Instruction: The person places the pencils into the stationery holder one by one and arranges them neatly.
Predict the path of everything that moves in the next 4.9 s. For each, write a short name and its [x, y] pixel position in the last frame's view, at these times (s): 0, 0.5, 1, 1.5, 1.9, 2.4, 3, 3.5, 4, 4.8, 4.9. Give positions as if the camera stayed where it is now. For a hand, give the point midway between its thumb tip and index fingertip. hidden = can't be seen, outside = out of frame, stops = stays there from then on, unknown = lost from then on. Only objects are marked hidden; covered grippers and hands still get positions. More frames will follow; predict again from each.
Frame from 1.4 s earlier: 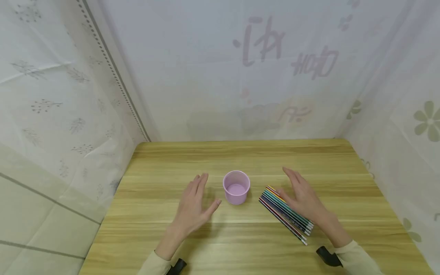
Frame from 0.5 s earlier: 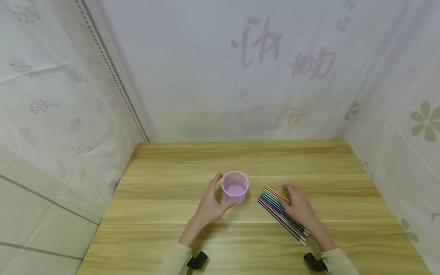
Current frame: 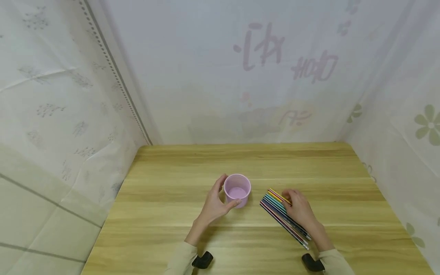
yellow pencil: [288, 202] [288, 203] [287, 196] [277, 178] [271, 169] [254, 159] [242, 169] [238, 174] [233, 178] stops
right hand: [279, 201] [279, 202] [278, 194] [270, 177] [265, 163] [251, 152] [238, 160] [232, 169] [238, 170] [260, 168] [263, 170]

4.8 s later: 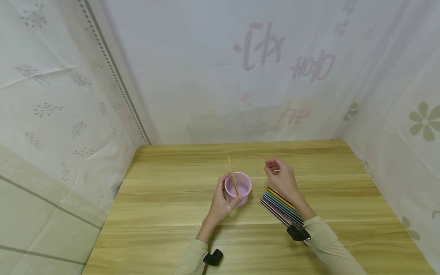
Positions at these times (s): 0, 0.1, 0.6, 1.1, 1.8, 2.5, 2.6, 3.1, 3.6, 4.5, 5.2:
red striped pencil: [290, 204] [290, 204] [290, 204] [290, 204] [288, 201] [287, 189] [286, 188] [280, 181] [267, 171] [241, 162] [240, 173]
right hand: [261, 167] [263, 168] [271, 179] [274, 192] [275, 197] [274, 185] [273, 184] [268, 175] [256, 161] [236, 151] [233, 164]

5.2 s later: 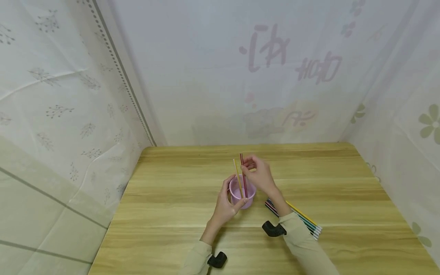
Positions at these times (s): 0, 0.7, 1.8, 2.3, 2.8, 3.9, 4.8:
yellow pencil: [296, 210] [296, 210] [296, 210] [296, 210] [296, 206] [288, 187] [278, 167]
right hand: [238, 166] [249, 168] [275, 189] [279, 197] [281, 197] [274, 177] [271, 155]

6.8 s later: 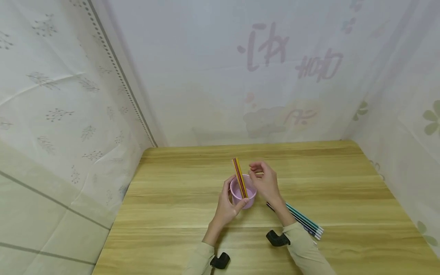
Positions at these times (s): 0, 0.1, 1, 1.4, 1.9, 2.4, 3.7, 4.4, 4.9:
teal striped pencil: [297, 212] [297, 212] [297, 212] [297, 212] [296, 213] [299, 211] [280, 193] [261, 176] [247, 164]
right hand: [245, 170] [248, 171] [268, 186] [272, 194] [274, 199] [275, 199] [263, 176] [254, 155] [244, 147]

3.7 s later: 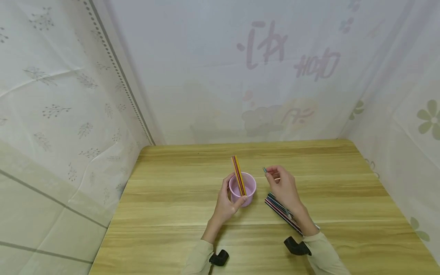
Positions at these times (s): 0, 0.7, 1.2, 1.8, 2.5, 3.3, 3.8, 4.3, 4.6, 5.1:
teal striped pencil: [280, 190] [261, 173] [247, 162] [241, 174] [236, 177] stops
right hand: [262, 174] [254, 153] [244, 145] [233, 155] [231, 165] [262, 170] [270, 183] [273, 196] [274, 198] [276, 199]

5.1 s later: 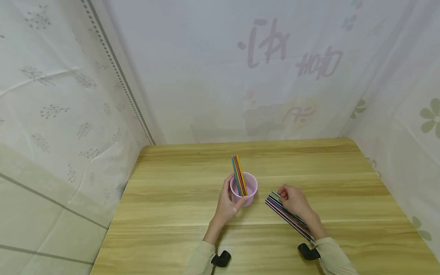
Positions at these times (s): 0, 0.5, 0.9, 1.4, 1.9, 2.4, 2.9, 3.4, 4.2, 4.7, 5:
teal striped pencil: [293, 208] [290, 197] [286, 187] [278, 175] [269, 166] [259, 161] [249, 170] [247, 174] stops
right hand: [277, 198] [274, 189] [274, 178] [270, 163] [265, 154] [257, 149] [243, 156] [241, 163] [258, 170] [267, 180] [268, 186]

